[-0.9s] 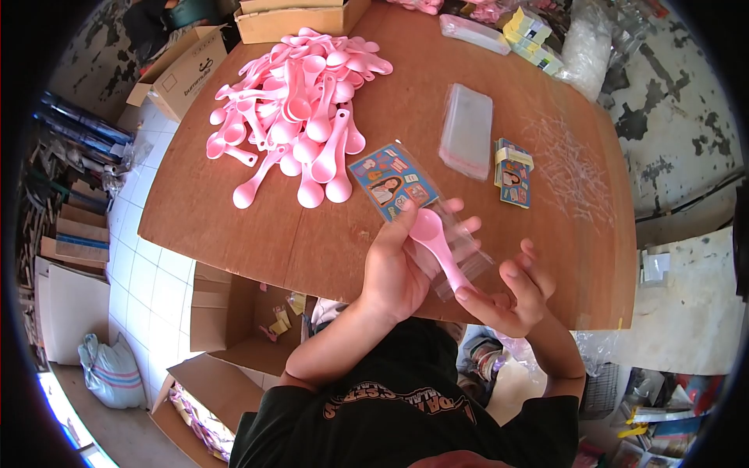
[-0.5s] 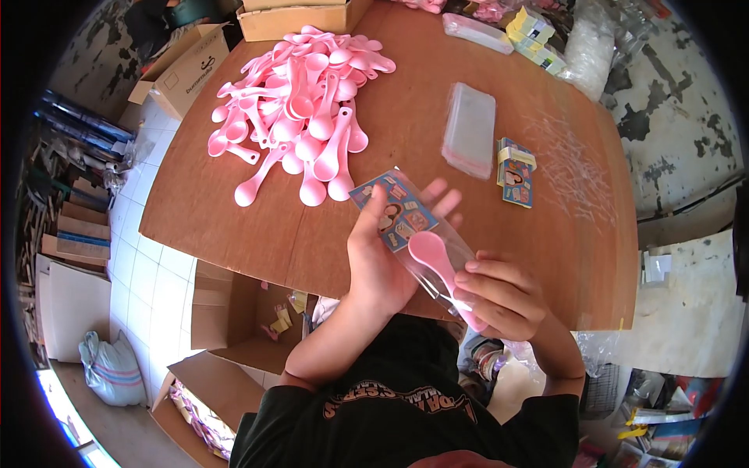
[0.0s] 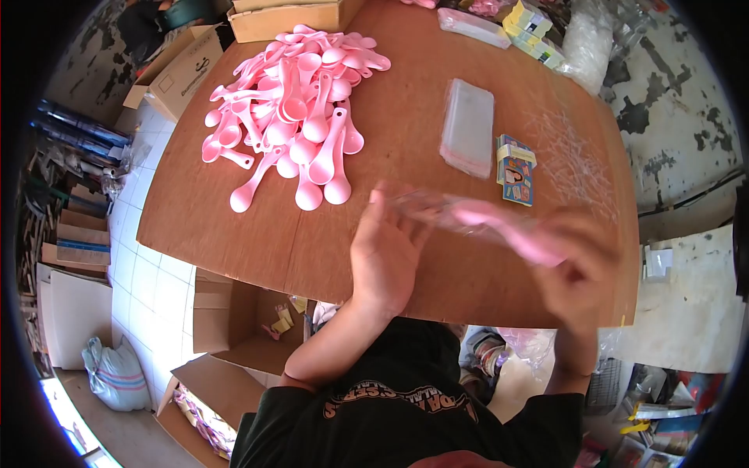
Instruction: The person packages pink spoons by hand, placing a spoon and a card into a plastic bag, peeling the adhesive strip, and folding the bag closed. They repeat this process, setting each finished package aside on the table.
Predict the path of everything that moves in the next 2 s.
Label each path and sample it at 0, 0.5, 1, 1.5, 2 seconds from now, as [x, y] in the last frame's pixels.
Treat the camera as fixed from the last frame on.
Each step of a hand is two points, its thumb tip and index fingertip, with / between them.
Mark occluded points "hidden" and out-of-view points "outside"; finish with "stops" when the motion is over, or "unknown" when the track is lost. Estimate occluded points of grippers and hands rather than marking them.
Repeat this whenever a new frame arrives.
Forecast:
clear plastic bag with pink spoon and card: [470, 215] [528, 178] [489, 260] [513, 282] [487, 256]
left hand: [375, 195]/[396, 180] [456, 216]/[422, 150] [481, 226]/[494, 219] [490, 284]/[512, 264] [468, 250]/[477, 215]
right hand: [530, 250]/[539, 240] [558, 173]/[548, 158] [518, 227]/[515, 209] [547, 270]/[545, 251] [604, 97]/[593, 103]

